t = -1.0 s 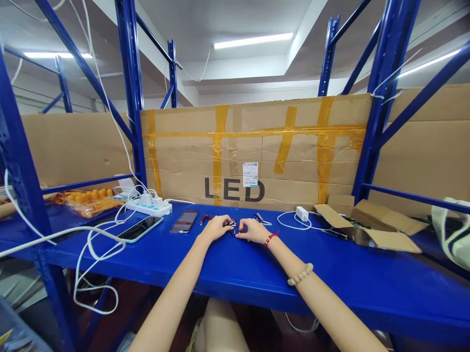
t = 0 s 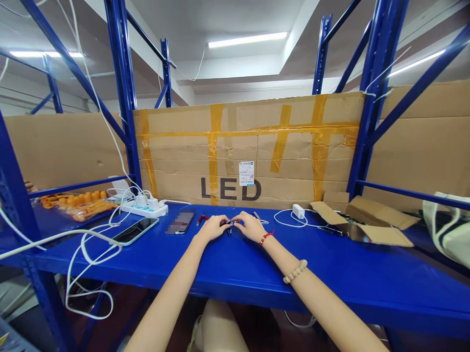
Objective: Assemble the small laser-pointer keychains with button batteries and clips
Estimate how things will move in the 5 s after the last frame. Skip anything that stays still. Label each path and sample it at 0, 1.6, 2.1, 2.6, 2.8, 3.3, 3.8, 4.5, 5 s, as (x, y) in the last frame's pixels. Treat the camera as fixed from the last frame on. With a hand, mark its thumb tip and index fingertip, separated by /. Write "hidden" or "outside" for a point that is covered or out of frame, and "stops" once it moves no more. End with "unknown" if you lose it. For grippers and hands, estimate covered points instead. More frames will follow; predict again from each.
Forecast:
black laser pointer body: (224, 222) (226, 209) (236, 207) (213, 200) (212, 205) (211, 208) (242, 215) (237, 218) (236, 219)
left hand: (231, 225)/(228, 224) (228, 209)/(230, 210) (231, 206)/(235, 210) (217, 199)/(214, 197) (218, 204)/(217, 208) (213, 206)/(214, 210) (242, 216)/(244, 219) (237, 218)/(238, 224) (236, 218)/(238, 225)
right hand: (235, 223)/(232, 222) (230, 216)/(226, 215) (227, 216)/(223, 216) (225, 213)/(221, 210) (228, 217)/(224, 213) (244, 211)/(239, 211) (242, 208)/(242, 209) stops

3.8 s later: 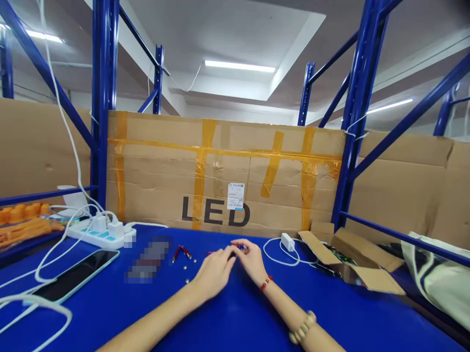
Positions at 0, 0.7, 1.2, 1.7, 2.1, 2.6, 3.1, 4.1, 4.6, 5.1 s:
black laser pointer body: (232, 254) (225, 258) (224, 260) (224, 267) (223, 269) (223, 262) stops
silver button battery: hidden (231, 249) (230, 249) (228, 266) (227, 266) (226, 261) stops
left hand: (232, 256)/(234, 259) (225, 259)/(226, 267) (225, 259)/(226, 268) (227, 267)/(228, 277) (225, 269)/(228, 275) (223, 262)/(232, 259) stops
right hand: (232, 244)/(231, 243) (230, 246)/(230, 246) (230, 249)/(229, 250) (228, 266)/(230, 269) (226, 267)/(232, 273) (223, 260)/(231, 271) (225, 254)/(225, 255) stops

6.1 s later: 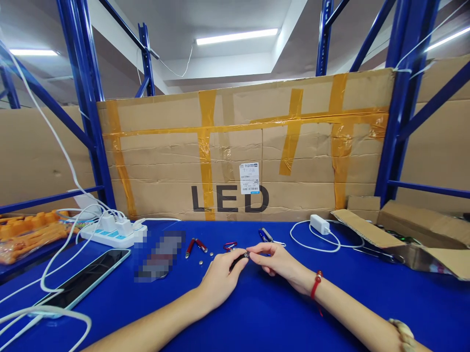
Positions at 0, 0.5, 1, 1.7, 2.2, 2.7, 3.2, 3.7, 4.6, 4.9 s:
left hand: (247, 257)/(256, 254) (246, 258)/(254, 256) (247, 259)/(256, 258) (246, 259)/(255, 256) (246, 259)/(255, 257) (248, 258)/(255, 257) (248, 257)/(253, 258) (245, 261)/(250, 265) (243, 262)/(252, 263) (243, 261)/(250, 261)
right hand: (247, 253)/(244, 252) (248, 257)/(246, 255) (248, 257)/(248, 257) (248, 257)/(246, 257) (248, 256)/(245, 255) (249, 257)/(245, 255) (249, 257)/(248, 254) (249, 261)/(252, 262) stops

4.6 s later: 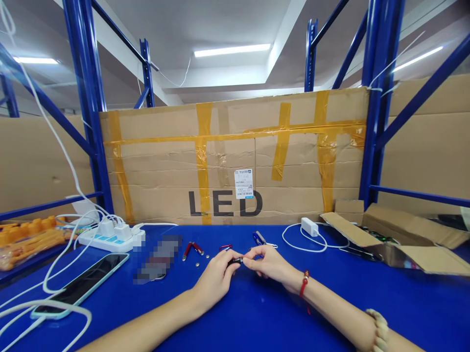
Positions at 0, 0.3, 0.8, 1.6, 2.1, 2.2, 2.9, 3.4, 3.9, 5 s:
left hand: (237, 262)/(245, 262) (236, 261)/(243, 261) (238, 259)/(244, 259) (237, 257)/(245, 259) (237, 257)/(245, 261) (237, 260)/(246, 264) (240, 268)/(246, 266) (237, 263)/(248, 260) (234, 255)/(241, 258) (239, 267)/(243, 272)
right hand: (239, 261)/(245, 266) (237, 260)/(245, 263) (238, 252)/(244, 260) (234, 254)/(247, 263) (244, 253)/(241, 258) (244, 256)/(244, 263) (238, 267)/(251, 271) (237, 260)/(247, 267) (241, 253)/(240, 252) (242, 265)/(249, 270)

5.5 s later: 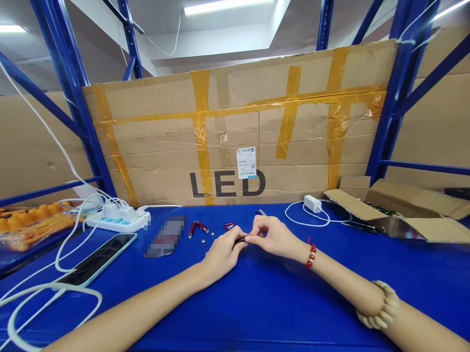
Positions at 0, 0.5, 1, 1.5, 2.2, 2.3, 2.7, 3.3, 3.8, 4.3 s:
black laser pointer body: (241, 240) (238, 236) (238, 237) (239, 234) (238, 228) (236, 228) (239, 230) (243, 236) (244, 236) (246, 240)
left hand: (244, 241)/(246, 244) (243, 238)/(244, 240) (245, 238)/(248, 233) (242, 236)/(248, 233) (239, 231)/(245, 229) (238, 229)/(244, 228) (240, 230)/(246, 232) (244, 234)/(250, 238) (244, 234)/(250, 241) (247, 242)/(253, 245)
right hand: (246, 237)/(253, 242) (244, 233)/(250, 239) (243, 230)/(251, 239) (240, 231)/(252, 238) (242, 229)/(245, 234) (243, 230)/(244, 230) (245, 234)/(239, 231) (248, 238)/(247, 235) (248, 236)/(246, 240) (251, 240)/(256, 242)

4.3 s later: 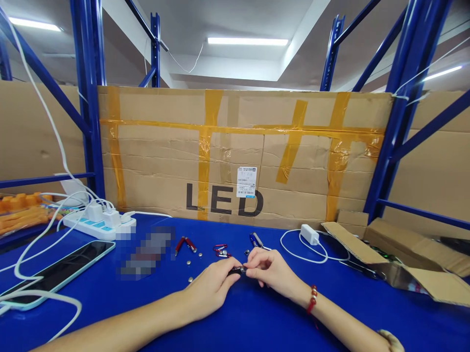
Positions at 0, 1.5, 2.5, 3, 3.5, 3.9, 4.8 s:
black laser pointer body: (237, 270) (243, 280) (238, 271) (239, 279) (235, 274) (233, 269) (231, 263)
left hand: (238, 272)/(245, 276) (242, 281)/(254, 279) (237, 272)/(243, 279) (239, 281)/(238, 286) (238, 276)/(238, 280) (237, 271)/(236, 275) (235, 262)/(241, 263)
right hand: (244, 272)/(248, 273) (245, 282)/(254, 286) (245, 272)/(244, 277) (245, 282)/(249, 287) (240, 274)/(252, 283) (240, 268)/(250, 282) (239, 279)/(238, 277)

